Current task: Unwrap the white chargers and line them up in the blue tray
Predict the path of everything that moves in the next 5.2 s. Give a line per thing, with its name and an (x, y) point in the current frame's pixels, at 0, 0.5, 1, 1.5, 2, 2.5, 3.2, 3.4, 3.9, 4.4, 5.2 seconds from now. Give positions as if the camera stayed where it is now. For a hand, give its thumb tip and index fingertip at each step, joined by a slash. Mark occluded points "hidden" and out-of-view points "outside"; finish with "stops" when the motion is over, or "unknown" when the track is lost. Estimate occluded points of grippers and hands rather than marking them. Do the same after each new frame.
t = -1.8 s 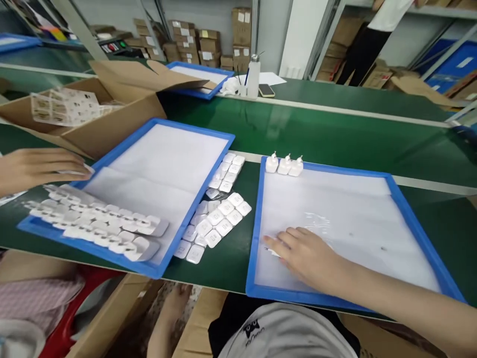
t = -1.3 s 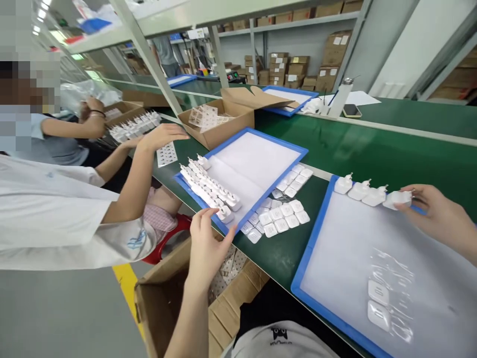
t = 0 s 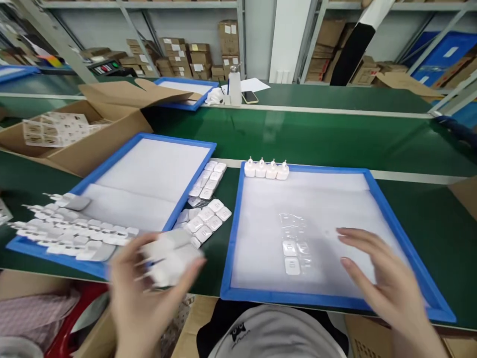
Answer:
white charger: (177, 266) (274, 250) (267, 255) (307, 273) (300, 264) (299, 261) (292, 261) (290, 261) (287, 261) (287, 261) (283, 267)
white charger: (167, 245) (276, 234) stops
brown adhesive backing paper: hidden hidden hidden (316, 277) (301, 263) (299, 261) (292, 261) (291, 261) (288, 261) (288, 261) (339, 252)
left hand: (196, 253)/(159, 231) (258, 253)/(282, 251) (249, 255)/(261, 259) (291, 286)/(297, 257) (291, 282)/(301, 245) (290, 281)/(302, 253) (295, 272)/(301, 262) (293, 273)/(299, 261) (289, 274)/(298, 260) (293, 272)/(298, 257) (279, 269)/(282, 261)
right hand: (345, 257)/(336, 243) (334, 273)/(324, 260) (326, 282)/(315, 270) (295, 287)/(303, 257) (302, 280)/(306, 267) (309, 276)/(302, 276) (302, 273)/(298, 277) (300, 275)/(295, 277) (299, 276)/(293, 279) (300, 275)/(295, 279) (341, 258)/(346, 266)

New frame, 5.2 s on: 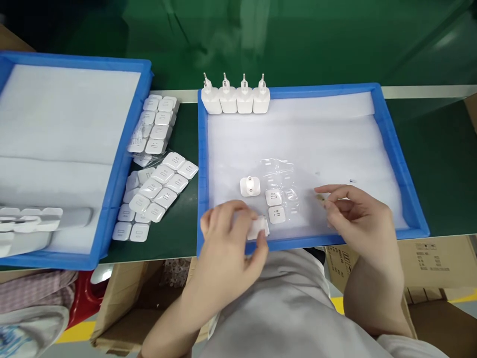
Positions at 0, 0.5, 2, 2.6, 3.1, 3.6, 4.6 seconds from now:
white charger: (250, 186) (249, 197) (264, 231) (267, 233) (268, 233) (267, 237) (236, 197)
brown adhesive backing paper: (323, 198) (312, 206) stops
left hand: (254, 227)/(258, 218) (261, 205)/(244, 193) (269, 239)/(278, 218) (269, 242)/(277, 221) (271, 243)/(277, 219) (270, 245)/(278, 224) (250, 203)/(234, 191)
right hand: (325, 203)/(329, 211) (324, 208)/(318, 208) (286, 243)/(270, 252) (285, 250)/(267, 254) (287, 250)/(267, 255) (289, 242)/(278, 252) (273, 205)/(268, 195)

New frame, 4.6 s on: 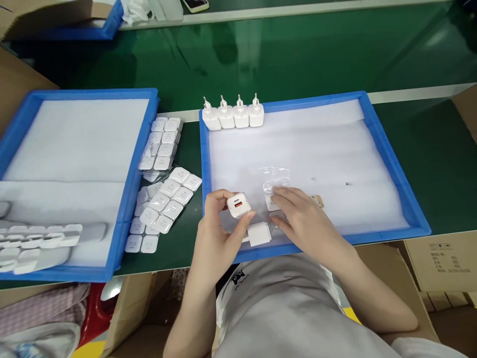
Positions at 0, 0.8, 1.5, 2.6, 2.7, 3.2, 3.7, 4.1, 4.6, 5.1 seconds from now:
white charger: (238, 206) (236, 201) (236, 201) (239, 202) (240, 202) (257, 226) (277, 246) (283, 255) stops
clear plastic sheet: (277, 187) (276, 192) (312, 197) (283, 161) stops
white charger faceplate: hidden (282, 224) (317, 222) (330, 200) (321, 201) (319, 218) (306, 247) (286, 254) (285, 255) (284, 258)
white charger faceplate: (272, 202) (291, 201) (317, 200) (268, 175) stops
left hand: (251, 211)/(236, 200) (265, 217)/(268, 202) (310, 218)/(300, 209) (259, 196)/(255, 175) (247, 207)/(243, 194) (284, 254)/(260, 212) (284, 297)/(295, 226) (241, 279)/(297, 248) (242, 283)/(296, 244) (248, 295)/(296, 248)
right hand: (274, 211)/(269, 202) (285, 206)/(274, 209) (327, 200)/(328, 193) (341, 191)/(331, 197) (332, 193)/(324, 197) (318, 233)/(322, 223) (310, 261)/(312, 254) (298, 264)/(287, 265) (296, 263)/(286, 265) (297, 262)/(283, 268)

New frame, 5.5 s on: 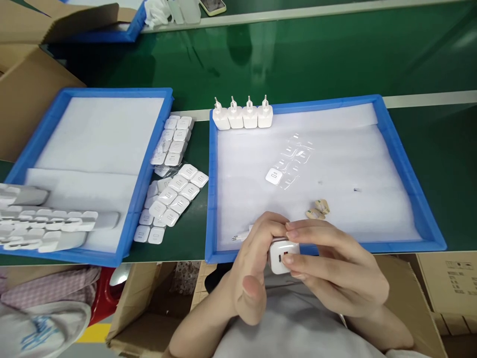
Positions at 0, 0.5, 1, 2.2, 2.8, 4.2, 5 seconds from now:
white charger: (244, 235) (244, 235) (244, 235) (244, 235) (244, 235) (255, 216) (256, 219)
white charger: (283, 256) (282, 253) (278, 251) (275, 259) (266, 258) (283, 108) (283, 108)
white charger faceplate: (284, 258) (281, 255) (277, 253) (278, 259) (271, 257) hidden hidden
left hand: (246, 283)/(297, 249) (250, 247)/(297, 246) (270, 236)/(289, 248) (259, 257)/(297, 252) (263, 244)/(290, 241) (259, 224)/(253, 208) (267, 227)/(262, 207)
right hand: (300, 261)/(284, 267) (285, 267)/(301, 230) (284, 263)/(297, 231) (285, 267)/(294, 243) (284, 262)/(269, 249) (306, 143)/(296, 123) (310, 205)/(301, 186)

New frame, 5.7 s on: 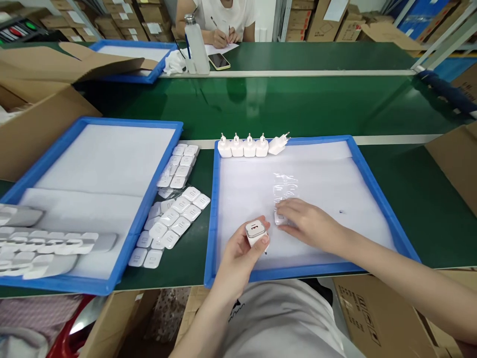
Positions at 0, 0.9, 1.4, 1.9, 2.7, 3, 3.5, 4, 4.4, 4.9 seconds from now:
white charger: (256, 235) (267, 247) (263, 253) (269, 254) (260, 242) (260, 249) (257, 257) (267, 257) (275, 268) (278, 275)
clear plastic sheet: (285, 196) (274, 215) (268, 210) (286, 210) (266, 218) stops
white charger faceplate: (280, 217) (290, 237) (282, 245) (286, 250) (329, 248) (302, 242) (305, 241) (307, 248) (290, 272) (279, 275)
left hand: (269, 233)/(265, 221) (277, 255)/(281, 229) (273, 250)/(277, 233) (282, 253)/(284, 239) (275, 245)/(268, 227) (275, 253)/(271, 237) (282, 260)/(268, 252) (285, 269)/(274, 246) (243, 267)/(291, 265) (249, 277)/(295, 273)
right hand: (279, 223)/(278, 220) (294, 240)/(291, 229) (294, 248)/(285, 240) (302, 254)/(288, 253) (335, 241)/(334, 242) (301, 250)/(298, 239) (306, 253)/(302, 239) (309, 260)/(314, 246) (299, 284)/(295, 285) (290, 284)/(286, 287)

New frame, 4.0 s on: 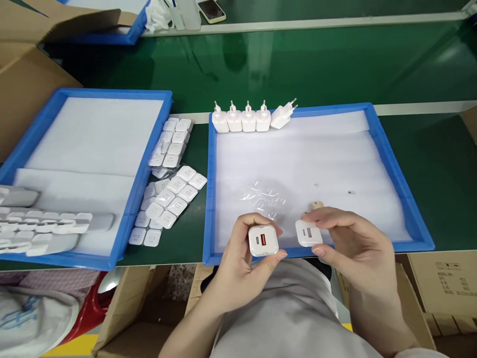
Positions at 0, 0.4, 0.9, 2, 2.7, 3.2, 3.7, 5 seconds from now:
white charger: (263, 241) (271, 255) (275, 262) (278, 261) (276, 262) (274, 265) (275, 262) (277, 273)
white charger faceplate: (309, 233) (289, 261) (278, 263) (279, 263) (277, 264) (274, 267) (275, 264) (278, 274)
left hand: (283, 253)/(272, 229) (233, 255)/(289, 249) (239, 266)/(294, 257) (242, 270)/(296, 258) (234, 257)/(295, 260) (290, 273)/(292, 262) (275, 252)/(290, 257) (270, 259)/(297, 266)
right hand: (309, 244)/(317, 231) (298, 270)/(293, 271) (288, 270)/(283, 273) (294, 269)/(281, 273) (290, 274)/(287, 260) (288, 272)/(290, 266) (286, 272)/(292, 263) unknown

